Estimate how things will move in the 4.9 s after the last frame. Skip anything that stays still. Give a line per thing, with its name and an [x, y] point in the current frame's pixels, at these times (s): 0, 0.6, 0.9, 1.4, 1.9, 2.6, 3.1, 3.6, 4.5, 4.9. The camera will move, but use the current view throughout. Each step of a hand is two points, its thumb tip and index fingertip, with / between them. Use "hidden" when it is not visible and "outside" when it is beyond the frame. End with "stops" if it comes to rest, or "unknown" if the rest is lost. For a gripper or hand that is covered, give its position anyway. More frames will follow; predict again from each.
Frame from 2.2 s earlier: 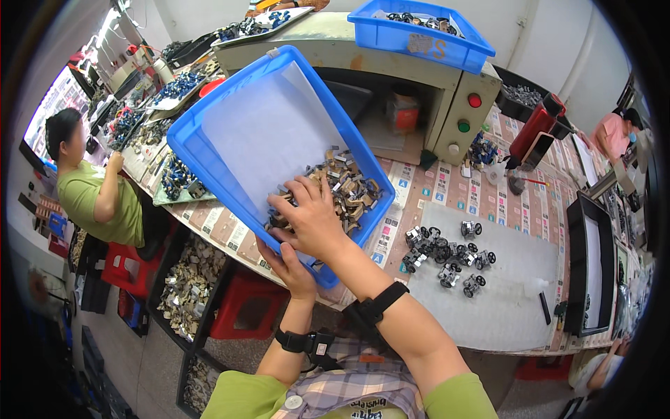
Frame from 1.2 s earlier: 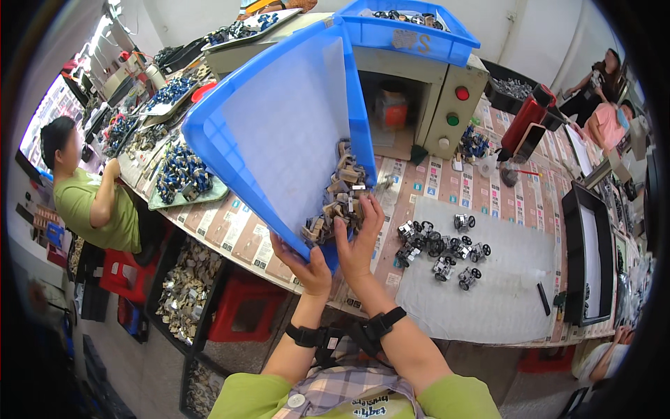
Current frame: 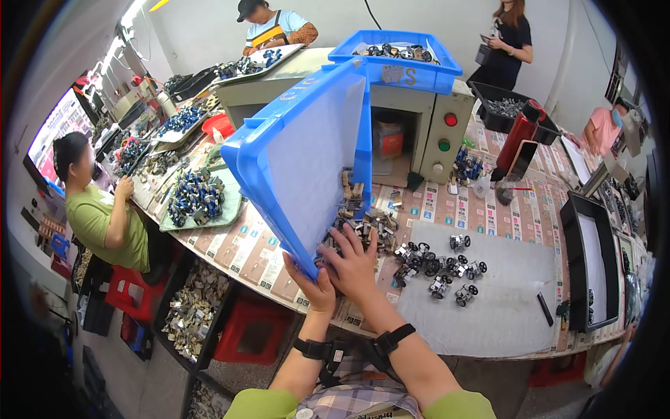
blue plastic tray with white liner: [304, 162] [271, 163] [237, 173] [224, 180] [185, 176] [164, 95] [267, 46] [290, 47] [291, 67] [291, 67]
pile of tan and chrome toy parts: [361, 220] [354, 224] [365, 229] [369, 228] [370, 226] [358, 241] stops
left hand: [323, 271]/[283, 255] [299, 265]/[260, 253] [274, 266]/[241, 260] [270, 276]/[238, 265] [233, 264]/[202, 259] [122, 165]/[152, 142] [230, 55]/[216, 67] [248, 56]/[243, 61] [344, 221]/[346, 213] [379, 190]/[372, 185]
right hand: [325, 263]/[325, 250] [324, 271]/[320, 258] [321, 265]/[321, 247] [303, 249]/[306, 229] [325, 243]/[326, 230] [293, 123]/[289, 120] [327, 68]/[331, 83] [509, 210]/[467, 208] [485, 301]/[480, 288] [503, 310]/[500, 300]

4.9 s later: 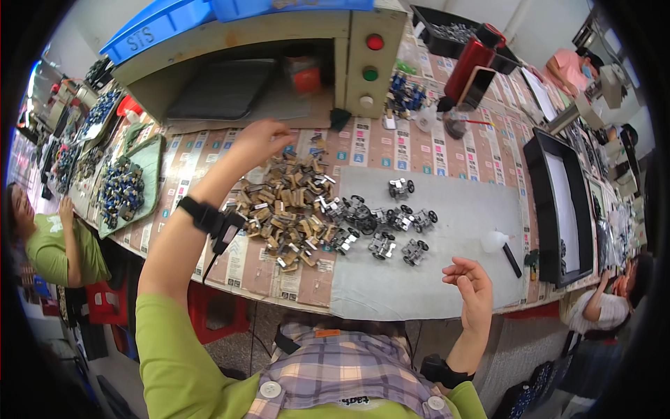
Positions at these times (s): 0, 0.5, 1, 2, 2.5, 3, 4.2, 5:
white squeeze glue bottle: [493, 242] [493, 242] [492, 238] [430, 281] [475, 284] [459, 305] [501, 289] [498, 219]
tan toy car seat part: hidden [310, 133] [362, 241] [392, 295] [382, 287] [383, 287] [382, 281] [354, 265]
left hand: [292, 140]/[285, 135] [308, 144]/[306, 129] [369, 243]/[365, 237] [395, 311]/[404, 273] [386, 308]/[388, 268] [391, 309]/[392, 265] [391, 301]/[388, 261] [365, 278]/[359, 245]
right hand: [459, 277]/[456, 261] [487, 295]/[485, 281] [481, 245]/[497, 232] [427, 287]/[417, 271] [474, 293]/[474, 273] [453, 316]/[467, 290] [513, 289]/[508, 279] [499, 215]/[520, 209]

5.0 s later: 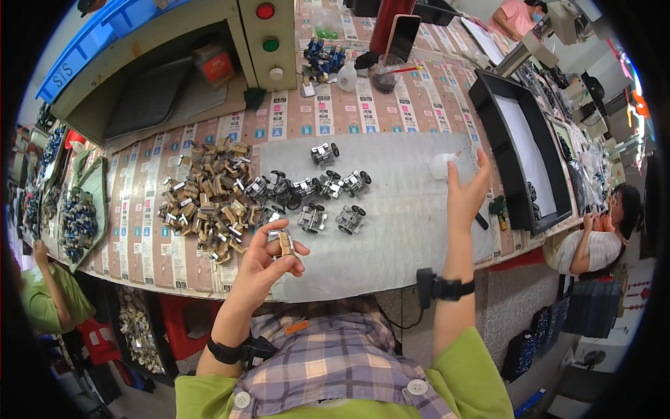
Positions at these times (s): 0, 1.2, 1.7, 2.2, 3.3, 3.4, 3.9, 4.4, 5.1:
tan toy car seat part: [285, 243] [307, 239] [313, 240] [310, 249] [327, 253] [329, 252] [332, 252] [332, 271] [329, 321]
chrome toy car chassis with wheels: [357, 182] [371, 204] [333, 233] [331, 250] [330, 249] [332, 248] [333, 249] [334, 273] [323, 327]
left hand: [298, 256]/[288, 221] [315, 264]/[307, 219] [324, 271]/[310, 218] [320, 279]/[307, 225] [340, 277]/[319, 219] [338, 279]/[320, 220] [342, 276]/[328, 220] [327, 298]/[336, 236] [321, 318]/[348, 301]
right hand: [451, 166]/[475, 156] [373, 199]/[386, 192] [345, 225]/[346, 211] [345, 254]/[333, 223] [342, 261]/[345, 234] [345, 261]/[348, 234] [346, 260]/[346, 235] [356, 280]/[357, 262] [353, 321]/[336, 312]

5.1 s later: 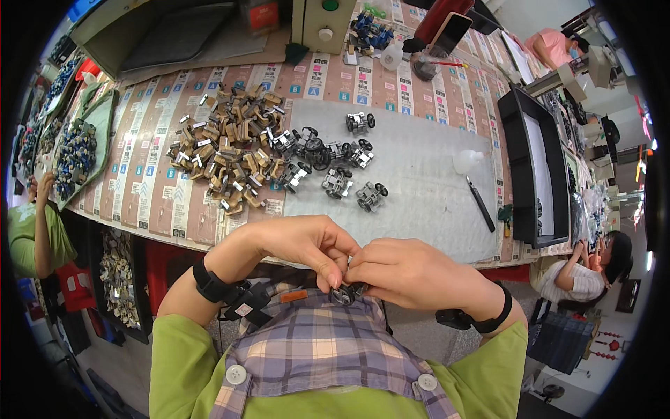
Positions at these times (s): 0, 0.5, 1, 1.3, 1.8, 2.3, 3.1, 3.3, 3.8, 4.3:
white squeeze glue bottle: [466, 161] [466, 161] [466, 161] [466, 161] [466, 161] [466, 161] [463, 202] [441, 207] [337, 247] [382, 217]
tan toy car seat part: [345, 290] [365, 248] [388, 246] [380, 227] [541, 223] hidden hidden hidden hidden hidden
chrome toy car chassis with wheels: [348, 293] [369, 252] [402, 239] [387, 227] [541, 221] hidden hidden hidden hidden hidden
tan toy car seat part: hidden hidden hidden hidden hidden hidden [254, 201] [258, 207] [320, 212] [332, 216]
chrome toy car chassis with wheels: [294, 175] [294, 175] [294, 175] [294, 175] [294, 175] [297, 185] [304, 196] stops
left hand: [339, 286]/[364, 272] [347, 260]/[366, 228] [383, 263]/[390, 235] [372, 247]/[371, 227] [267, 158]/[267, 148] [288, 203]/[297, 176] [264, 213]/[252, 192] [261, 216]/[254, 204] [323, 243]/[326, 198] [342, 243]/[331, 187]
right hand: [370, 293]/[358, 281] [378, 267]/[378, 248] [390, 255]/[402, 240] [380, 245]/[387, 228] [539, 230]/[546, 233] [482, 197]/[495, 184] [456, 204]/[462, 190] [434, 210]/[440, 194] [326, 272]/[325, 234] [394, 229]/[365, 206]

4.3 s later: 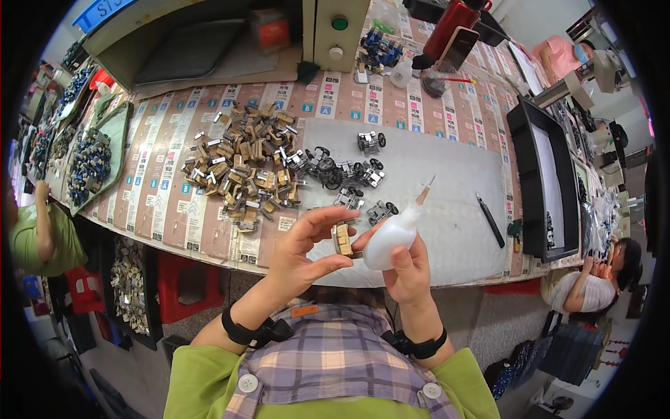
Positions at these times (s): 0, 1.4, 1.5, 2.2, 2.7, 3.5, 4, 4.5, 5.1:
white squeeze glue bottle: [390, 240] [419, 209] [419, 209] [419, 209] [419, 209] [419, 209] [436, 221] [435, 266] [434, 288]
tan toy car seat part: [342, 239] [320, 252] [322, 257] hidden hidden [319, 245] [348, 253] [352, 267] [349, 267]
left hand: [352, 264]/[342, 210] [330, 266]/[317, 244] [331, 271]/[318, 248] [323, 281]/[313, 258] [326, 282]/[314, 258] [334, 247]/[314, 245] [349, 262]/[355, 225] [358, 294]/[353, 248] [357, 301]/[345, 248]
right hand: [401, 252]/[375, 229] [496, 166]/[501, 151] [507, 114]/[508, 108] [437, 51]/[479, 47] [437, 51]/[477, 46] [449, 222]/[453, 199] [427, 224]/[431, 207] [435, 288]/[422, 254] [420, 302]/[444, 271]

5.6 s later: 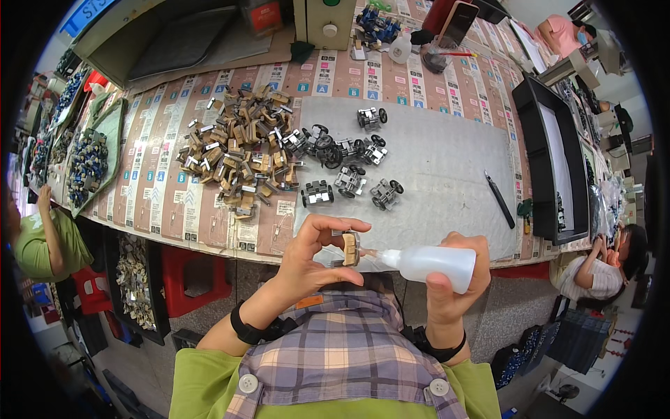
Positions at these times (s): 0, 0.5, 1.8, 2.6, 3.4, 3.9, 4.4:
white squeeze glue bottle: [437, 266] [434, 268] [463, 152] stops
tan toy car seat part: [350, 248] [347, 243] [329, 213] [337, 212] [351, 227] [369, 244] [361, 253]
chrome toy car chassis with wheels: [386, 193] [386, 193] [375, 195] [375, 208] [392, 228] [385, 244] [376, 253]
left hand: [361, 283]/[345, 228] [359, 277]/[343, 224] [339, 230]/[327, 194] [348, 232]/[335, 192] [356, 256]/[350, 203] [372, 279]/[366, 215] [358, 309]/[371, 225]
right hand: [419, 278]/[445, 247] [411, 280]/[440, 251] [380, 200]/[392, 191] [380, 202]/[384, 200] [399, 250]/[402, 211] [386, 259]/[393, 226] [375, 274]/[384, 236]

